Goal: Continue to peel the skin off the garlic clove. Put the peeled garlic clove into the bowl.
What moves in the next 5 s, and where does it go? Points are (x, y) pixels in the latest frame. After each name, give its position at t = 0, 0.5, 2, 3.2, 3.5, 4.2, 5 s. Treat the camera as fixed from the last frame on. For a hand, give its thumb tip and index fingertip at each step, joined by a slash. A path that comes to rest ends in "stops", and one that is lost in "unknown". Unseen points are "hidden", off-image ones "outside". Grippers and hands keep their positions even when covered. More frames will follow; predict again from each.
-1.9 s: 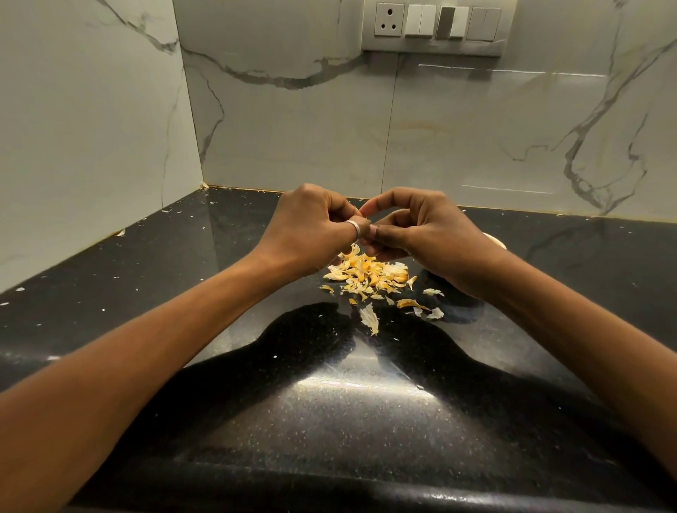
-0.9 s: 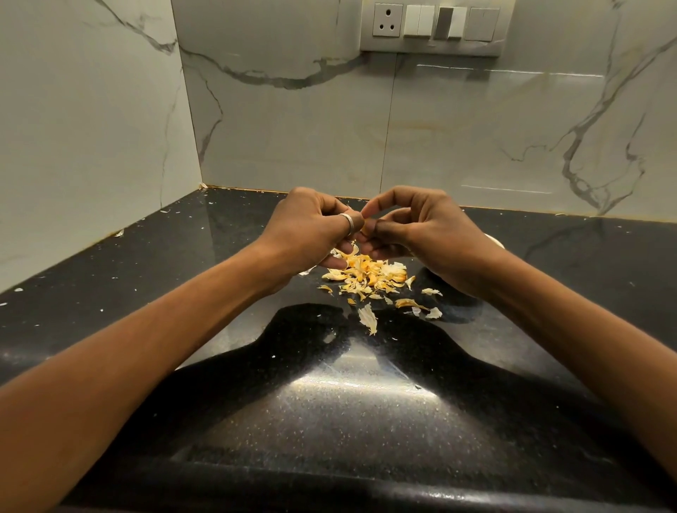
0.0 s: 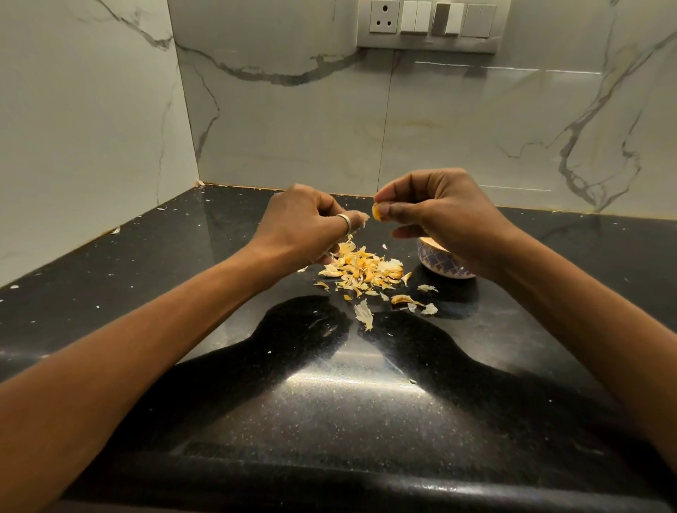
small yellowish garlic clove: (377, 212) (368, 223) (371, 218) (370, 218) (367, 222) (372, 212) (430, 228)
left hand: (364, 216)/(350, 229) (361, 223)/(358, 204) (350, 216)/(353, 227) (361, 215)/(365, 223) (353, 218)/(360, 227) (356, 227)/(359, 239) (350, 242)/(360, 240)
right hand: (385, 211)/(378, 204) (375, 220)/(369, 215) (379, 216)/(373, 209) (375, 217)/(370, 212) (376, 219)/(370, 212) (381, 210)/(375, 203) (428, 222)/(424, 221)

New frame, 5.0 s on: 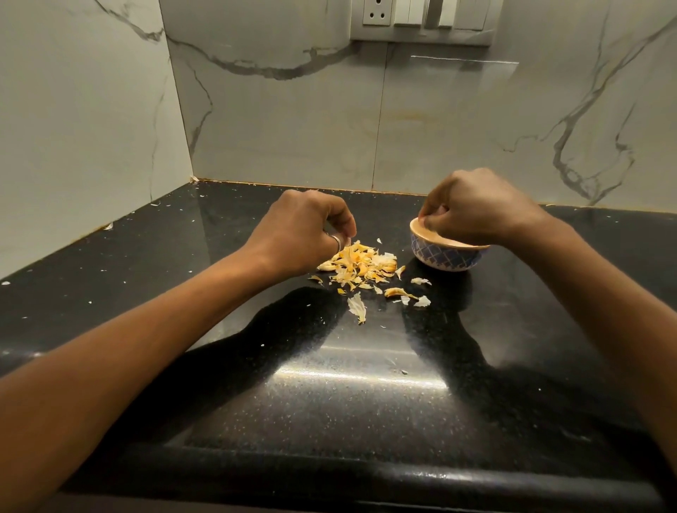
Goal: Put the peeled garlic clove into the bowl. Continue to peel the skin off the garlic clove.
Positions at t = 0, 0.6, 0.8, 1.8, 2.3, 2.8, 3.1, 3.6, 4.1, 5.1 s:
slender garlic clove with papery skin: hidden hidden (357, 272) (359, 233) (370, 216) (369, 217) (371, 218) (361, 213) stops
left hand: (344, 236)/(353, 233) (317, 217)/(333, 222) (318, 218)/(335, 222) (361, 235)/(354, 233) (360, 230)/(363, 223) (363, 224)/(367, 199) (363, 221)/(368, 204) (355, 219)/(358, 211) (359, 226)/(369, 215) (354, 229)/(365, 225)
right hand: (421, 215)/(417, 215) (369, 264)/(351, 266) (365, 267)/(348, 268) (364, 229)/(357, 231) (371, 224)/(359, 214) (361, 229)/(356, 232) (359, 228)/(355, 235) (361, 218)/(361, 230) (359, 219)/(365, 234) (352, 218)/(365, 233)

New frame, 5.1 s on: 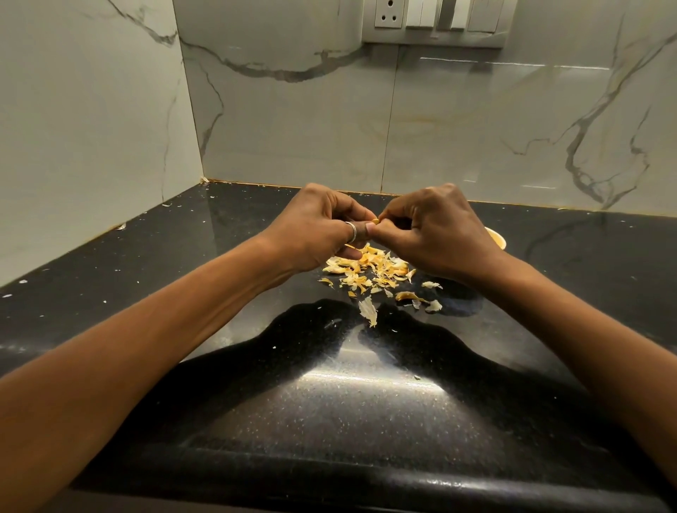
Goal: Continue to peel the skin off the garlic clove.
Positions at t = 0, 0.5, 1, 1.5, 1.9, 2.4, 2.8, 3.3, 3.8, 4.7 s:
slender garlic clove with papery skin: (374, 221) (376, 224) (372, 214) (377, 229) (369, 218) (376, 204) (371, 210) (369, 214) (370, 216) (366, 222)
left hand: (365, 232)/(377, 228) (366, 230)/(372, 230) (359, 222)/(364, 220) (362, 235)/(370, 228) (354, 226)/(363, 219) (364, 212)/(368, 210) (363, 210)/(369, 212) (362, 215)/(371, 218) (362, 217)/(366, 224) (360, 221)/(361, 234)
right hand: (364, 221)/(376, 236) (367, 223)/(383, 242) (380, 213)/(375, 212) (391, 212)/(387, 211) (385, 222)/(378, 206) (377, 219)/(379, 204) (370, 222)/(374, 215) (377, 227)/(376, 220) (374, 226)/(372, 220) (366, 236)/(363, 217)

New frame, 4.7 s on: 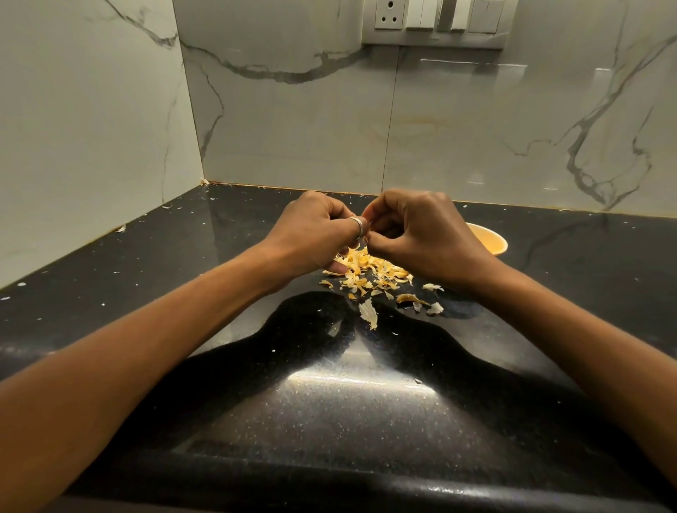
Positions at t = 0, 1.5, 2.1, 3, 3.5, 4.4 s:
left hand: (360, 223)/(361, 236) (359, 216)/(363, 221) (361, 217)/(361, 219) (357, 214)/(357, 223) (360, 218)/(354, 230) (361, 212)/(365, 217)
right hand: (366, 238)/(363, 219) (372, 223)/(366, 215) (369, 227)/(368, 200) (368, 227)/(366, 195) (368, 219)/(360, 193) (369, 226)/(366, 199)

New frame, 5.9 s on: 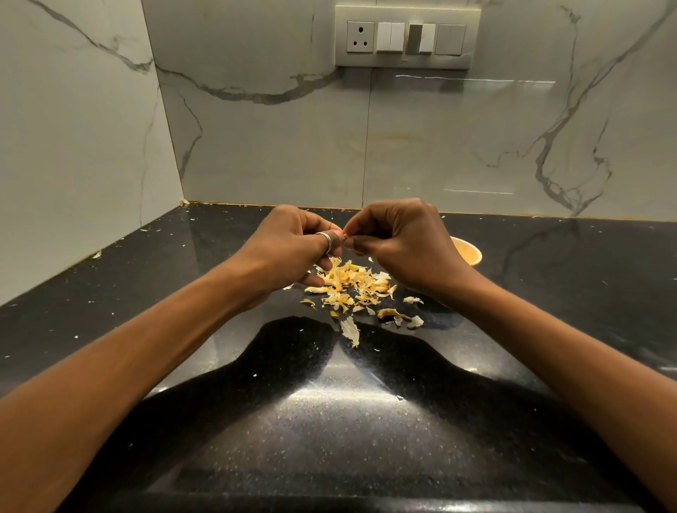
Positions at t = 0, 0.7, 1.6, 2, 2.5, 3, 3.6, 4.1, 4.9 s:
slender garlic clove with papery skin: (344, 236) (344, 237) (338, 234) (350, 220) (345, 227) (347, 226) (348, 232) (347, 228) (343, 226)
left hand: (338, 233)/(343, 239) (338, 236)/(343, 241) (332, 231)/(338, 243) (330, 239)/(335, 255) (340, 237)/(337, 238) (348, 225)/(346, 217) (349, 236)/(342, 241) stops
right hand: (351, 243)/(347, 233) (350, 244)/(346, 234) (344, 241)/(339, 230) (353, 223)/(350, 214) (349, 231)/(347, 223) (356, 234)/(349, 227) (357, 240)/(353, 228) (356, 237)/(350, 229) (352, 237)/(346, 230)

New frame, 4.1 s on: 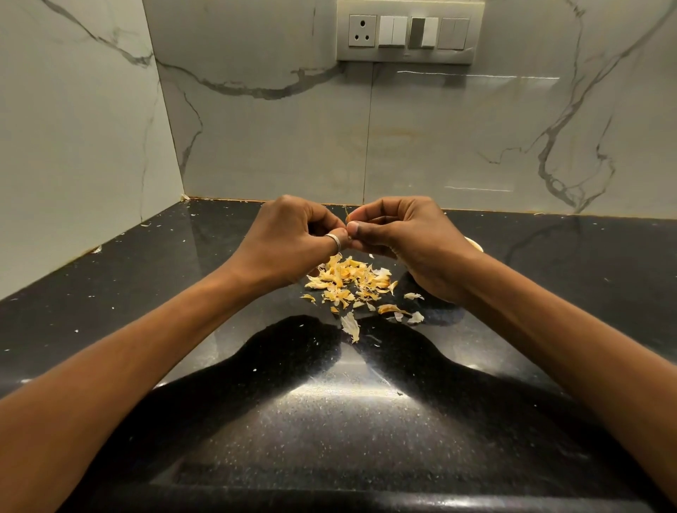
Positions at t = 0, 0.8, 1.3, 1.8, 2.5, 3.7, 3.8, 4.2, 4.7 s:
left hand: (350, 229)/(345, 233) (348, 227)/(343, 233) (353, 232)/(349, 230) (351, 232)/(348, 231) (348, 231)/(346, 234) (344, 228)/(342, 227) (344, 231)/(341, 227) (337, 229)/(339, 230) (331, 224)/(343, 228)
right hand: (357, 233)/(351, 225) (352, 233)/(346, 225) (355, 231)/(351, 226) (356, 232)/(350, 226) (355, 233)/(346, 225) (353, 243)/(346, 237) (355, 242)/(348, 239) (356, 241)/(349, 239) (359, 236)/(348, 228)

